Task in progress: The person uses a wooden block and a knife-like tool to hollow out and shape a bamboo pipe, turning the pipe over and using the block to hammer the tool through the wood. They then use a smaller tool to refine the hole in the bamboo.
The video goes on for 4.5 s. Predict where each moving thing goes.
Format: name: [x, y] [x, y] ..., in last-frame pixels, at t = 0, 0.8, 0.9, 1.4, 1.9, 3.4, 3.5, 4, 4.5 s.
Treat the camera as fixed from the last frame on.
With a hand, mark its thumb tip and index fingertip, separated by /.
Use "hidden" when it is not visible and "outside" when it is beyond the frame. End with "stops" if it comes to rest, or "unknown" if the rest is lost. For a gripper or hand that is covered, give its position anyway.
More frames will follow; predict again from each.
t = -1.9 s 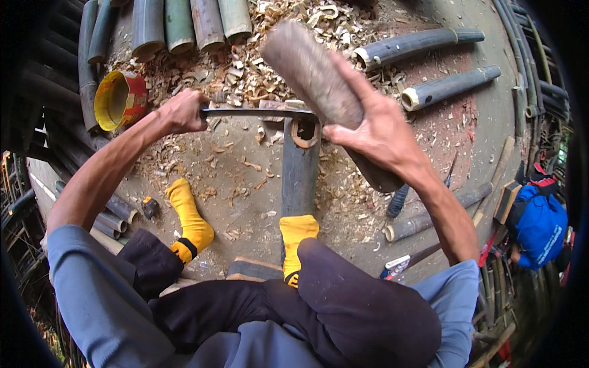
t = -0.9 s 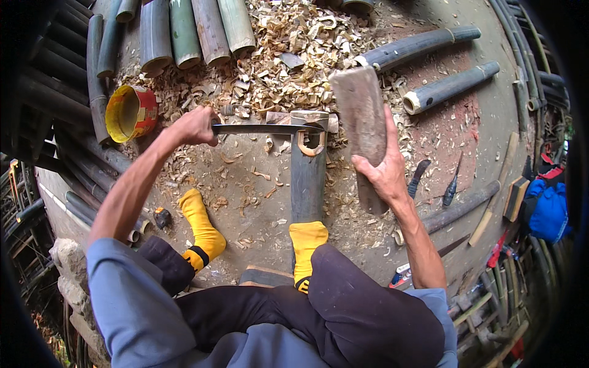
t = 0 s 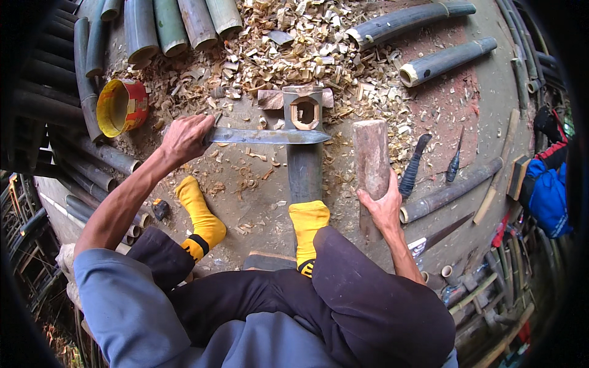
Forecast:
wooden log mallet: [373, 175] [302, 219] [309, 198] [299, 212] [329, 143] [371, 139] [379, 117] [402, 133] [362, 183]
long straight knife: [250, 136] [254, 134] [254, 132] [252, 131] [254, 123] [252, 105] [254, 104] [257, 137] [301, 72]
left hand: [203, 136]/[204, 126] [204, 133]/[205, 123] [203, 129]/[203, 121] [204, 129]/[204, 121] [209, 122]/[208, 114] [212, 121]/[208, 110] [211, 121]/[207, 110] [216, 130]/[215, 124] [318, 128]/[309, 127]
right hand: [360, 192]/[386, 165] [333, 211]/[319, 185] [336, 192]/[323, 168] [338, 207]/[318, 182] [347, 172]/[336, 150] [372, 157]/[383, 125] [373, 154]/[384, 116] [378, 170]/[414, 137] [350, 200]/[390, 170]

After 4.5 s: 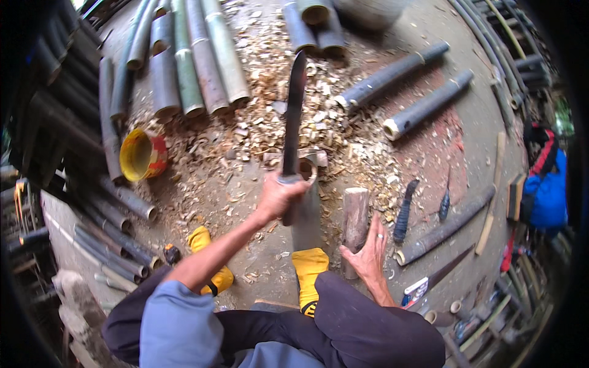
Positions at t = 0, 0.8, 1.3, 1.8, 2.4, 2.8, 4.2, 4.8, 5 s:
wooden log mallet: [354, 230] [349, 216] stops
long straight knife: [292, 138] [421, 159] [423, 164] stops
curved carving knife with black wrapped handle: [404, 213] [404, 213] [404, 213] [404, 213] [400, 241] [90, 199] [292, 219] [235, 200] [88, 201]
left hand: [308, 184]/[301, 184] [271, 104]/[263, 101] [335, 181]/[330, 175] unknown
right hand: [344, 246]/[377, 214] [409, 183]/[423, 173] [373, 105]/[367, 90] [383, 200]/[387, 190] [412, 213]/[421, 201] [205, 148]/[184, 124] [341, 216]/[340, 219] [334, 197]/[346, 187] [199, 171]/[208, 138]

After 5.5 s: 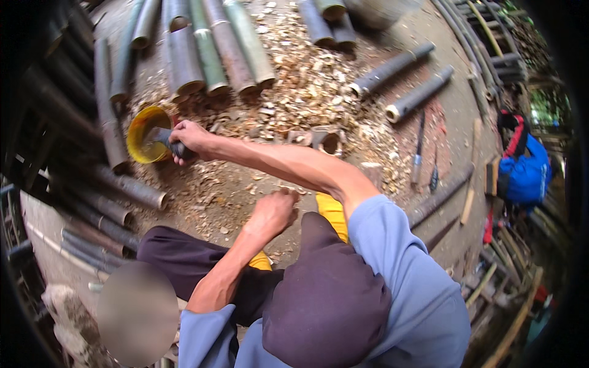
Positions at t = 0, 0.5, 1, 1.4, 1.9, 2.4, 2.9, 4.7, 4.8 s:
curved carving knife with black wrapped handle: [170, 141] [352, 170] [342, 175] [338, 179] [176, 132] [228, 135] [357, 168] [339, 167] [344, 169]
left hand: [294, 212]/[291, 202] [307, 233]/[304, 221] [302, 211]/[301, 203] [301, 205]/[299, 197] [309, 207]/[309, 200] [293, 205]/[294, 197] [301, 207]/[300, 199] [295, 204]/[295, 197] [296, 204]/[296, 197]
right hand: [170, 141]/[171, 137] [353, 186]/[352, 182] [342, 190]/[338, 189] [339, 199]/[337, 192] [189, 141]/[191, 125] [246, 159]/[236, 140] [359, 184]/[358, 174] [339, 185]/[341, 168] [345, 188]/[347, 171]

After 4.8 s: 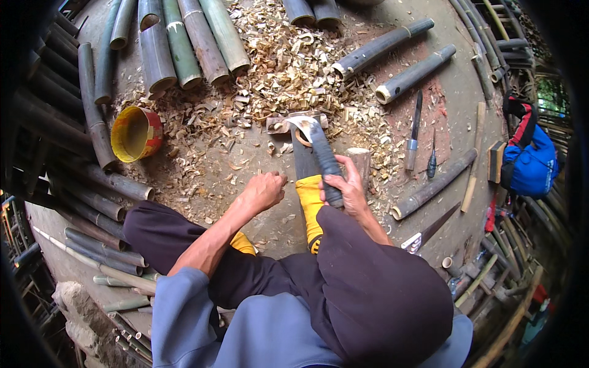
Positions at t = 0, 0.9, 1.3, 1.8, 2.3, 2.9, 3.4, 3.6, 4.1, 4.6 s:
curved carving knife with black wrapped handle: [322, 156] [339, 165] [345, 149] [317, 176] [335, 117] [313, 174] [343, 124] [330, 109] [336, 116] [331, 154]
left hand: [278, 192]/[278, 184] [340, 161]/[344, 163] [331, 141]/[346, 139] [318, 160]/[321, 171] [309, 125]/[320, 117] [316, 160]/[318, 172] [324, 126]/[332, 122] [310, 124]/[318, 117] [313, 126]/[325, 123] [319, 194]/[309, 179]
right hand: [323, 176]/[327, 157] [353, 184]/[346, 152] [364, 149]/[338, 141] [323, 193]/[321, 163] [331, 122]/[324, 115] [320, 190]/[313, 172] [342, 129]/[334, 122] [328, 121]/[323, 117] [330, 127]/[329, 123] [325, 173]/[317, 160]

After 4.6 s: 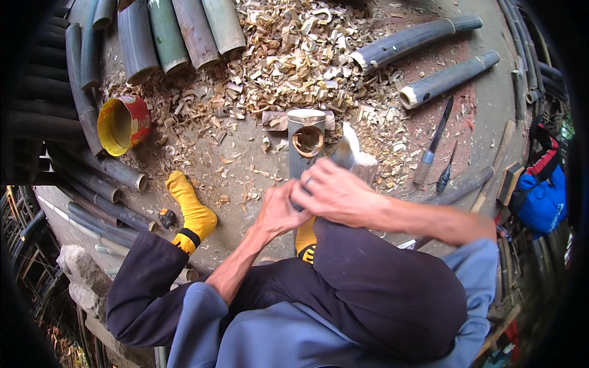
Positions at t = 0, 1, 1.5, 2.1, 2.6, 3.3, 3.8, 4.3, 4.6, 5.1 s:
curved carving knife with black wrapped handle: [329, 167] [250, 159] [245, 152] [249, 164] [303, 194] [289, 122] [262, 166] [258, 163] [259, 129] [303, 196]
left hand: [309, 207]/[302, 188] [222, 160]/[226, 153] [219, 152]/[224, 141] [227, 168]/[230, 157] [299, 224]/[292, 214] [252, 111]/[254, 109] [240, 190]/[237, 178] [235, 177]/[233, 166] [227, 112]/[229, 111] [302, 223]/[292, 213]
right hand: [317, 194]/[310, 179] [252, 168]/[246, 145] [247, 165]/[240, 140] [257, 169]/[249, 150] [298, 205]/[298, 204] [280, 127]/[278, 112] [260, 165]/[252, 162] [265, 168]/[254, 162] [262, 139]/[262, 114] [301, 203]/[302, 199]

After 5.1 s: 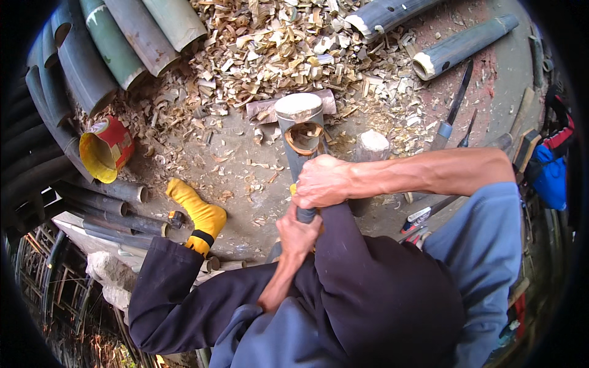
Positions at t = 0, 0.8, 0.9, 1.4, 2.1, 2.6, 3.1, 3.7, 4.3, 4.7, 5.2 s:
curved carving knife with black wrapped handle: [311, 189] [252, 181] [242, 169] [349, 158] [360, 163] [348, 125] [361, 150] [362, 151] [323, 177] [356, 137] [357, 161]
left hand: [312, 216]/[301, 206] [240, 197]/[232, 188] [269, 211]/[249, 185] [352, 153]/[350, 154] [348, 139]/[355, 145] [322, 124]/[334, 105] [341, 140]/[354, 144] [344, 147]/[359, 141] [321, 161]/[327, 172] [343, 134]/[353, 125] [377, 212]/[372, 174]
right hand: [309, 199]/[310, 194] [291, 177]/[279, 156] [315, 204]/[321, 153] [360, 182]/[366, 163] [379, 174]/[379, 160] [378, 104]/[370, 98] [387, 162]/[384, 152] [402, 151]/[388, 138] [328, 212]/[341, 197] [384, 143]/[380, 128] [373, 184]/[375, 170]

